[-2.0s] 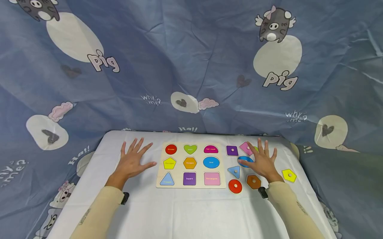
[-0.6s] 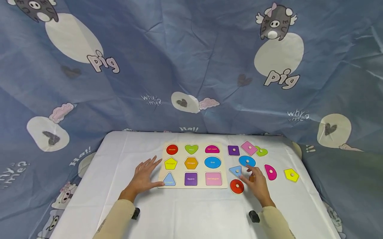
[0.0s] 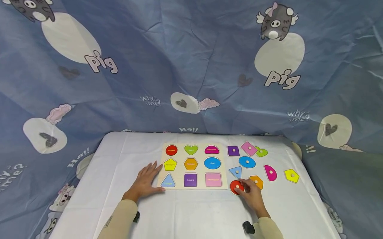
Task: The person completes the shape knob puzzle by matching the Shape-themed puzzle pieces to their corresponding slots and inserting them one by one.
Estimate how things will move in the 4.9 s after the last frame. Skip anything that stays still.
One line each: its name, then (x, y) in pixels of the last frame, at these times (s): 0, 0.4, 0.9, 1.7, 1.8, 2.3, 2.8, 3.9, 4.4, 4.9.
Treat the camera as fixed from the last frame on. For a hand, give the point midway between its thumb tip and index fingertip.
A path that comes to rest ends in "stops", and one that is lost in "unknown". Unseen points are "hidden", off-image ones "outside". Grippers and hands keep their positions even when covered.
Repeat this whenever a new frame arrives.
red circle puzzle piece: (237, 187) (237, 187) (237, 187) (236, 186) (235, 184) (223, 169) (208, 156) (177, 147) (171, 150) (171, 151)
right hand: (233, 184) (232, 186) (233, 187) (233, 184) (232, 182) (219, 168) (204, 155) (174, 146) (169, 149) (167, 151)

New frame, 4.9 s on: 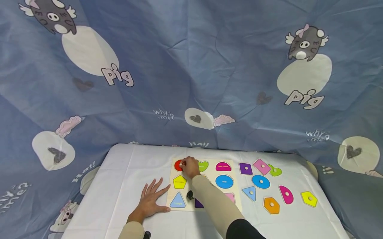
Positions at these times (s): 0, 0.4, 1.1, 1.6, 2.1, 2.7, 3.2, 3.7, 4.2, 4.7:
right hand: (177, 165) (176, 166) (195, 163) (222, 165) (240, 165) (265, 166) (270, 169) (270, 171) (271, 171) (278, 174)

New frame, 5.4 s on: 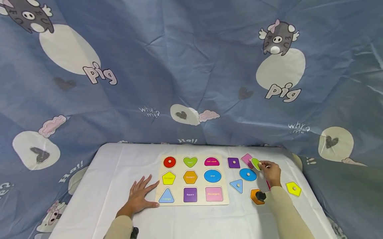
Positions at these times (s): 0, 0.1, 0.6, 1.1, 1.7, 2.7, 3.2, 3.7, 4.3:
green heart puzzle piece: (257, 164) (254, 163) (239, 161) (226, 158) (213, 157) (196, 158) (190, 160) stops
right hand: (256, 164) (253, 163) (238, 160) (225, 156) (211, 156) (194, 157) (189, 159) (187, 161) (186, 161)

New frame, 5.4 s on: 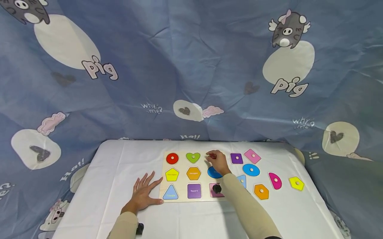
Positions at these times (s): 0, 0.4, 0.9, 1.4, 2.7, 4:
magenta semicircle puzzle piece: (275, 181) (275, 181) (275, 181) (275, 181) (275, 181) (267, 176)
right hand: (203, 156) (217, 157) (235, 162) (260, 168) (272, 180) (265, 175)

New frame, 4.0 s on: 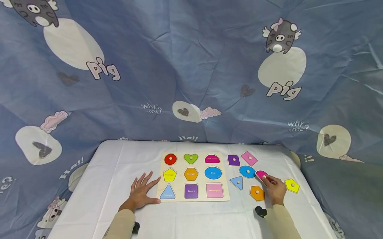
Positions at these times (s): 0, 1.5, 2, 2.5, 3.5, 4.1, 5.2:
magenta semicircle puzzle piece: (262, 176) (231, 158) (220, 154) (215, 154) (212, 158) stops
right hand: (261, 177) (227, 158) (218, 154) (212, 154) (208, 158) stops

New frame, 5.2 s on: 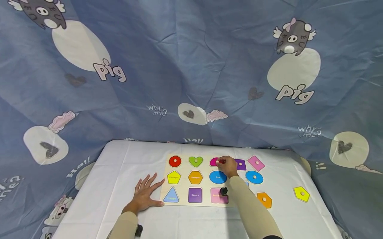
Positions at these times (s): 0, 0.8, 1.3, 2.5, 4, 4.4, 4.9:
right hand: (213, 162) (217, 164) (224, 166) (243, 172) (299, 190) stops

